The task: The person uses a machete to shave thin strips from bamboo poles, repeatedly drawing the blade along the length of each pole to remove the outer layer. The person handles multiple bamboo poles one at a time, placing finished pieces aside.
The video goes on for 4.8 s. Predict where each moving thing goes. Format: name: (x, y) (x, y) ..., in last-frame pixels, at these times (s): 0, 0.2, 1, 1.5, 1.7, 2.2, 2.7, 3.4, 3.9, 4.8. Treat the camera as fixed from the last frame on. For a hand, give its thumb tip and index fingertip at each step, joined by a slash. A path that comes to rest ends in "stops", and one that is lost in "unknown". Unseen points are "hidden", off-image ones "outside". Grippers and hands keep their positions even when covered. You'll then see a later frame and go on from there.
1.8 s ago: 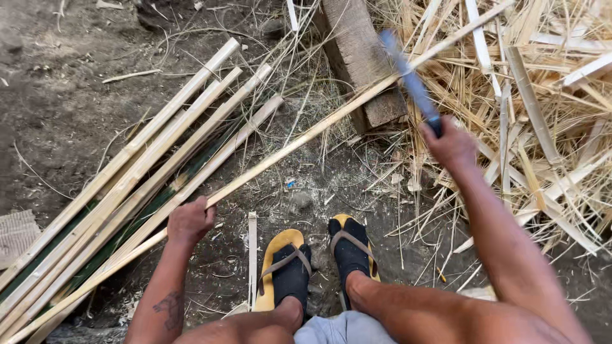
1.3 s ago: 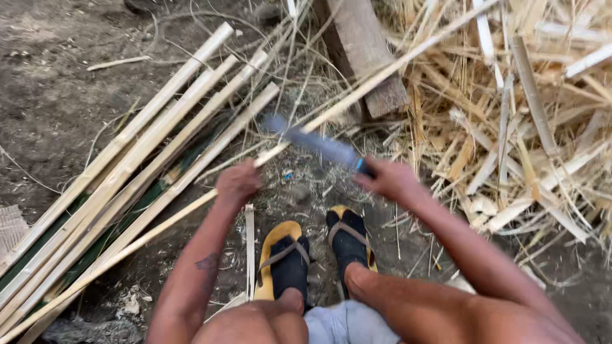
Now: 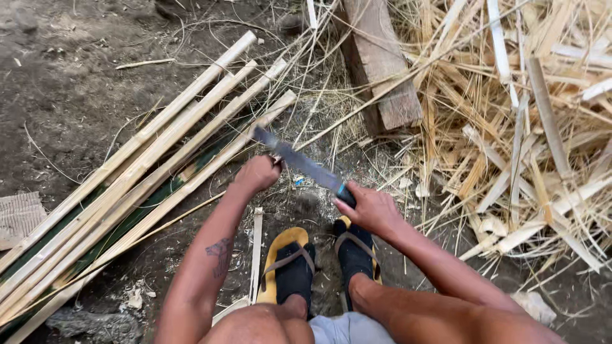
machete with dark handle: (306, 166) (397, 98) (357, 137) (399, 104) (361, 132) (333, 142) (423, 100) (329, 137) (318, 160) (400, 97)
long pale bamboo slat: (263, 170) (239, 184) (216, 194) (234, 184) (239, 184) (254, 179) (232, 187) (249, 181) (249, 184) (237, 185)
left hand: (276, 165)/(271, 167) (239, 191)/(235, 194) (224, 200)/(212, 206) (254, 178)/(245, 176) (263, 177)/(249, 184) (277, 166)/(269, 175) (248, 185)/(239, 191) (274, 163)/(271, 169) (267, 173)/(260, 176) (259, 172)/(249, 182)
right hand: (338, 193)/(350, 180) (403, 141)/(414, 141) (394, 167)/(407, 161) (408, 156)/(422, 151) (382, 172)/(402, 161) (347, 183)/(364, 182) (424, 145)/(435, 149) (342, 184)/(360, 181) (345, 191)/(362, 183) (402, 142)/(410, 151)

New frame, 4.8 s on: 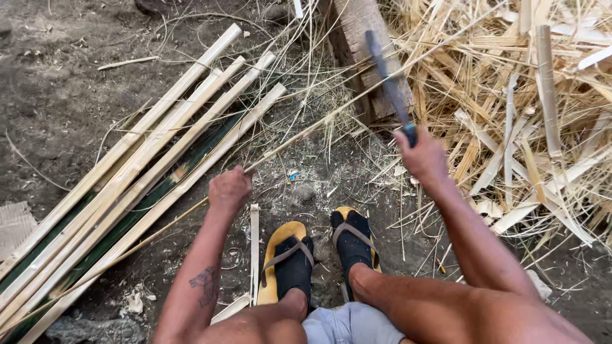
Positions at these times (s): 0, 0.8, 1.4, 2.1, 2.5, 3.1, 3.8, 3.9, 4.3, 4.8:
machete with dark handle: (392, 91) (407, 86) (385, 91) (394, 105) (398, 88) (462, 108) (421, 115) (415, 108) (395, 99) (426, 110)
long pale bamboo slat: (229, 183) (226, 183) (197, 197) (192, 210) (193, 206) (186, 219) (143, 146) (147, 141) (208, 130) (208, 130)
short pale bamboo offcut: (297, 8) (297, 8) (297, 8) (297, 8) (297, 8) (297, 8) (297, 8) (297, 8) (297, 8) outside
bunch of thin bamboo shavings: hidden hidden hidden hidden hidden hidden (322, 69) (322, 69) (322, 69) (360, 57)
left hand: (252, 169)/(242, 180) (286, 147)/(278, 162) (269, 154)/(256, 166) (260, 167)/(263, 174) (263, 167)/(254, 178) (258, 183)/(249, 190) (182, 131)/(178, 122) (181, 119)/(172, 114) outside (349, 27)/(356, 16)
right hand: (395, 136)/(404, 145) (406, 133)/(417, 140) (395, 132)/(414, 129) (403, 147)/(414, 152) (407, 138)/(423, 139) (441, 152)/(448, 159) (397, 168)/(408, 165) (392, 163)/(403, 158) (385, 154)/(392, 151) (408, 157)/(413, 156)

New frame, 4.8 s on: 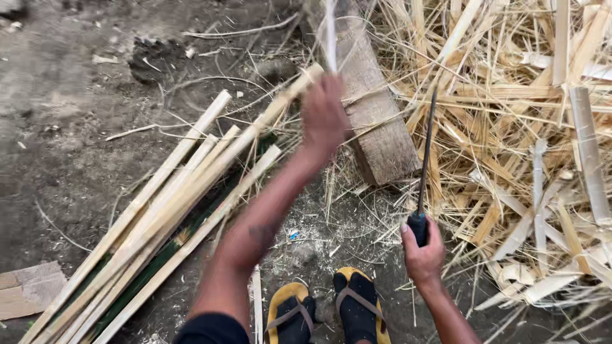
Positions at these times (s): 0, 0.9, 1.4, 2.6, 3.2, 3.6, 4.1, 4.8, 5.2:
machete with dark handle: (425, 170) (422, 178) (418, 181) (493, 233) (473, 235) (463, 243) (442, 240) (459, 225) (420, 176)
short pale bamboo offcut: (331, 36) (417, 170) (417, 170) hidden hidden hidden hidden hidden hidden
bunch of thin bamboo shavings: (356, 105) (338, 108) (356, 105) (398, 157) (569, 215) outside stops
left hand: (330, 91)/(336, 79) (307, 104)/(306, 102) (321, 94)/(308, 57) (367, 161)/(360, 158) (485, 162)/(508, 130) (373, 140)/(369, 104) (394, 161)/(385, 135) (376, 169)/(374, 166) (387, 129)/(384, 134)
right hand: (404, 225)/(412, 220) (402, 229)/(408, 224) (399, 231)/(407, 223) (448, 238)/(446, 236) (428, 255)/(440, 251) (435, 278)/(441, 266) (415, 282)/(415, 279) (428, 280)/(430, 270) (404, 217)/(402, 223)

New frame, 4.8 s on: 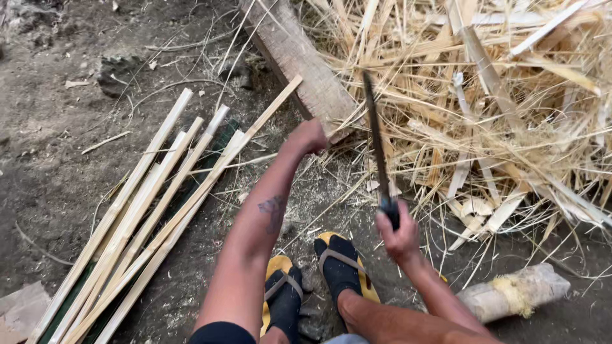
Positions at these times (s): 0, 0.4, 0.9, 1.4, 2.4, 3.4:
machete with dark handle: (380, 153) (347, 128) (324, 173) (262, 210) (293, 269) (293, 269)
long pale bamboo slat: (179, 215) (179, 215) (150, 265) (127, 306) (161, 212) hidden
left hand: (320, 139)/(318, 138) (306, 94)/(306, 99) (271, 122)/(287, 123) (178, 273)/(166, 272) (224, 178)/(212, 166) outside
right hand: (378, 215)/(382, 210) (354, 173)/(357, 182) (344, 213)/(353, 198) (306, 210)/(301, 184) (363, 115)/(367, 89) unknown

